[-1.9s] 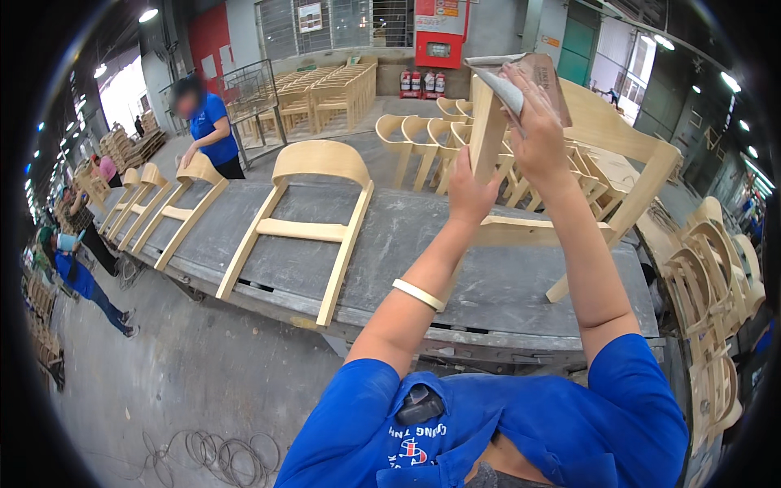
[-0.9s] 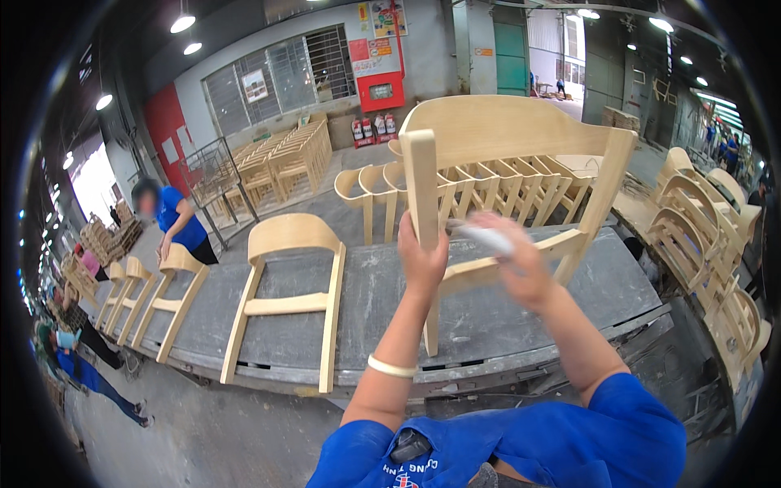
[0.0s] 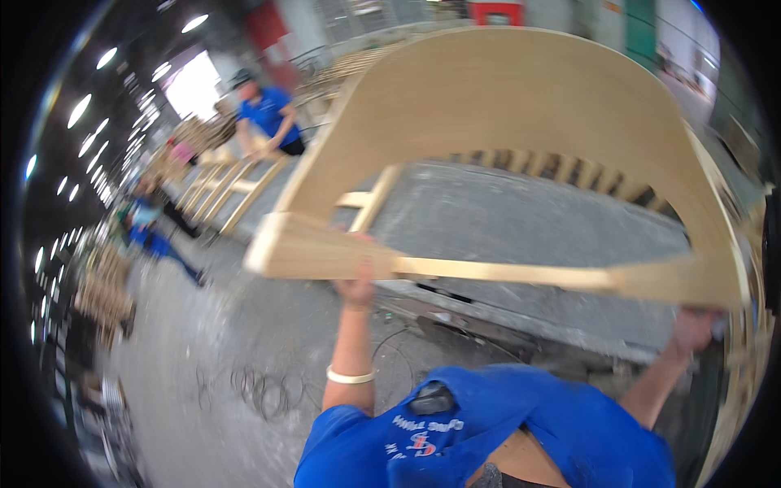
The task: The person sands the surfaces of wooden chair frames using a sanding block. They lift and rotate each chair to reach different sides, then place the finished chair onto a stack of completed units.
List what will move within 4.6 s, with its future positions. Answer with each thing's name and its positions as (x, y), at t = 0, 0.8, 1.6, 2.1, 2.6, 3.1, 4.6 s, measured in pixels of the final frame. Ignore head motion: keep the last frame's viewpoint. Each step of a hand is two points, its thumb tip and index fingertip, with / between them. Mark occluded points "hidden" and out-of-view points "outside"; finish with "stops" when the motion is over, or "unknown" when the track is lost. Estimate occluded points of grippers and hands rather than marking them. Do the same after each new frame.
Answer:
wooden chair frame with curved backrest: (512, 171) (566, 164) (561, 164) (557, 161) (564, 165) (563, 155) (551, 160)
folded sheet of sandpaper: (718, 327) (743, 255) (746, 223) (741, 203) (747, 208) (740, 235) (686, 298)
left hand: (367, 258)/(344, 232) (570, 26)/(536, 15) (569, 19)/(544, 18) (567, 18)/(546, 16) (571, 17)/(549, 16) (577, 21)/(552, 12) (597, 27)/(574, 26)
right hand: (721, 299)/(720, 278) (736, 271)/(732, 240) (739, 228)/(740, 212) (733, 224)/(737, 200) (741, 230)/(745, 201) (725, 244)/(737, 217) (686, 312)/(685, 305)

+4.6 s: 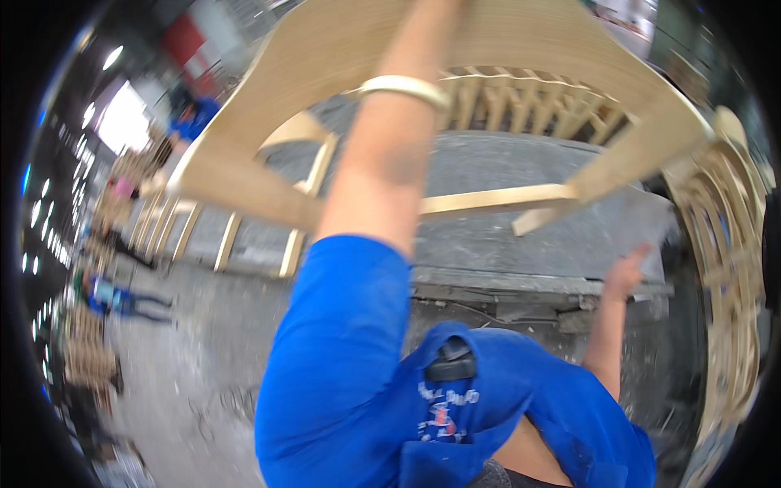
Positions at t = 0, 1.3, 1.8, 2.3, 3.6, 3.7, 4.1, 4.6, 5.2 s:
wooden chair frame with curved backrest: (445, 104) (359, 119) (247, 172) (276, 185) (325, 174) (325, 173) (297, 169) (304, 107) (370, 97)
folded sheet of sandpaper: (641, 222) hidden (356, 16) (504, 193) (411, 258) (399, 267) (429, 294) (463, 251) (515, 112)
left hand: outside outside (227, 19)/(187, 7) (180, 48)/(179, 28) (210, 23)/(226, 16) (215, 21)/(229, 14) (214, 33)/(233, 29) (187, 76)/(208, 72) (214, 40)/(235, 44)
right hand: (644, 238)/(642, 230) (572, 96)/(563, 74) (337, 40)/(359, 18) (501, 208)/(501, 191) (398, 285)/(400, 237) (391, 287)/(388, 247) (432, 293)/(428, 283) (469, 256)/(464, 240) (537, 122)/(529, 96)

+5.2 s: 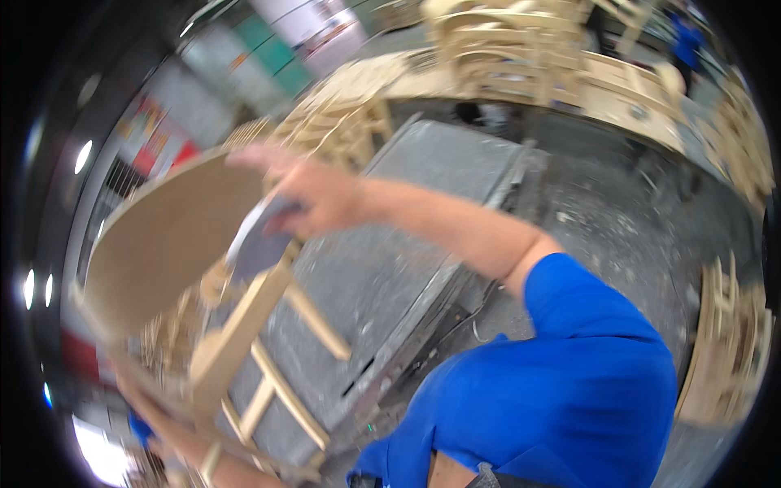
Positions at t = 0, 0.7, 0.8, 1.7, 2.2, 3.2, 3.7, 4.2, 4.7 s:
wooden chair frame with curved backrest: (220, 299) (207, 285) (208, 290) (326, 211) (566, 145) (672, 126) (674, 97) (658, 92) (640, 91)
folded sheet of sandpaper: (262, 238) (234, 220) (231, 226) (366, 241) (666, 263) (683, 251) (684, 191) (676, 155) (660, 117)
left hand: (109, 341)/(123, 334) (110, 320)/(128, 320) (108, 339)/(119, 339) (330, 254)/(331, 245) (486, 167)/(470, 160) (681, 107)/(677, 92) (678, 86)/(672, 76) (652, 74)/(645, 69) (630, 68)/(624, 68)
right hand: (277, 227)/(258, 223) (232, 200)/(223, 193) (228, 208)/(222, 199) (394, 240)/(384, 206) (678, 264)/(674, 250) (695, 254)/(689, 250) (692, 192)/(684, 190) (678, 150)/(673, 151) (660, 112)/(657, 117)

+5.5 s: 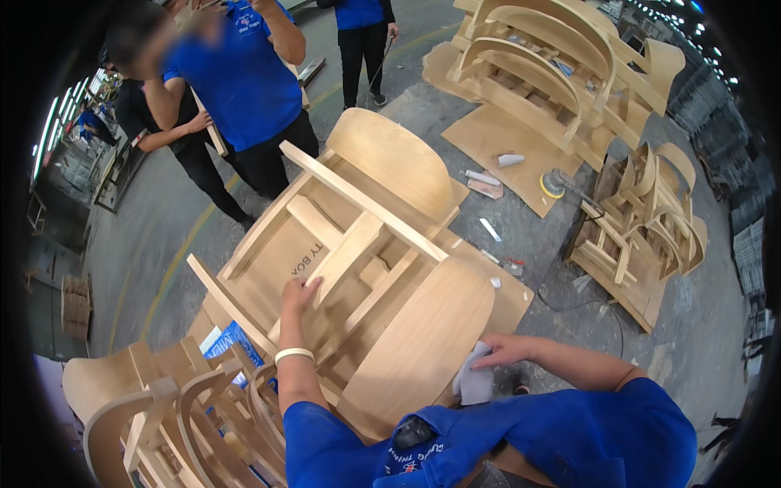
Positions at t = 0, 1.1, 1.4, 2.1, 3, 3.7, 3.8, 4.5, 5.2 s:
wooden chair frame with curved backrest: (366, 287) (337, 271) (399, 247) hidden hidden hidden hidden hidden hidden
folded sheet of sandpaper: (475, 375) (466, 356) (552, 355) outside outside outside outside outside outside
left hand: (320, 280)/(308, 288) (306, 249)/(298, 234) (389, 227)/(378, 209) (628, 413)/(634, 403) outside (623, 476)/(625, 471) (623, 475)/(624, 470) outside (627, 472)/(624, 470)
right hand: (474, 368)/(465, 366) (468, 353)/(458, 347) (563, 350)/(552, 339) outside outside outside outside outside outside

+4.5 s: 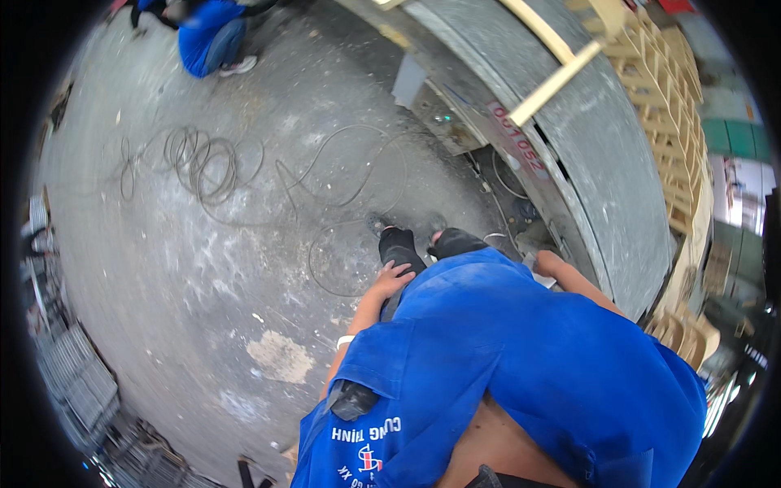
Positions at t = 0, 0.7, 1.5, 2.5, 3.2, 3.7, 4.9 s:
folded sheet of sandpaper: (541, 273) (512, 227) (425, 120) (182, 6) (206, 13) hidden (179, 8)
left hand: (413, 275)/(408, 264) (367, 297)/(365, 291) (396, 138)/(388, 127) (180, 24)/(182, 27) (205, 27)/(206, 22) unknown
right hand: (536, 267)/(536, 265) (521, 224)/(518, 222) (416, 131)/(413, 124) (418, 112)/(419, 117) (434, 128)/(434, 132) (430, 129)/(432, 133) (403, 102)/(399, 112)

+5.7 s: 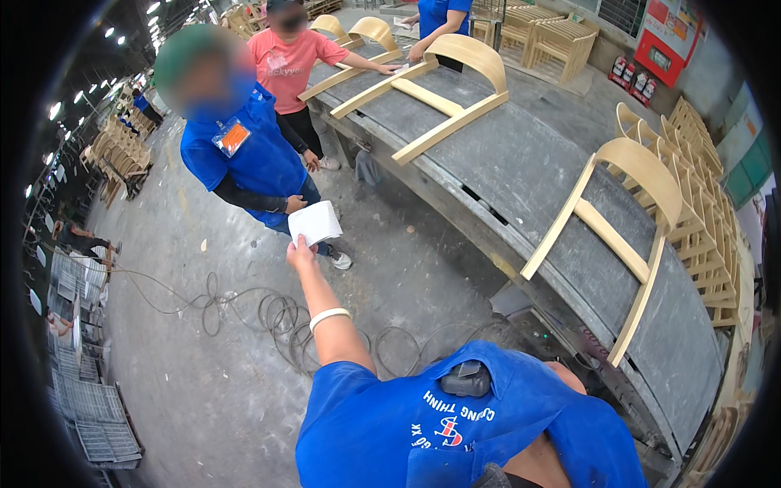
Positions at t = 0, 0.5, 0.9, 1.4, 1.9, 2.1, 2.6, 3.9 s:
folded sheet of sandpaper: (315, 224) (315, 224) (312, 226) (324, 185) (324, 185) (324, 185) hidden hidden
left hand: (299, 234)/(298, 236) (299, 234)/(299, 235) (296, 235)/(296, 236) (421, 270)/(422, 269) (522, 343)/(523, 342) (524, 287)/(569, 290) (578, 324)/(591, 325) (428, 411)/(425, 411)
right hand: (537, 373)/(537, 371) (534, 378)/(537, 376) (534, 377)/(533, 377) (527, 367)/(525, 376) (538, 411)/(531, 416) (538, 429)/(532, 433) (521, 447)/(517, 449) (486, 434)/(480, 435)

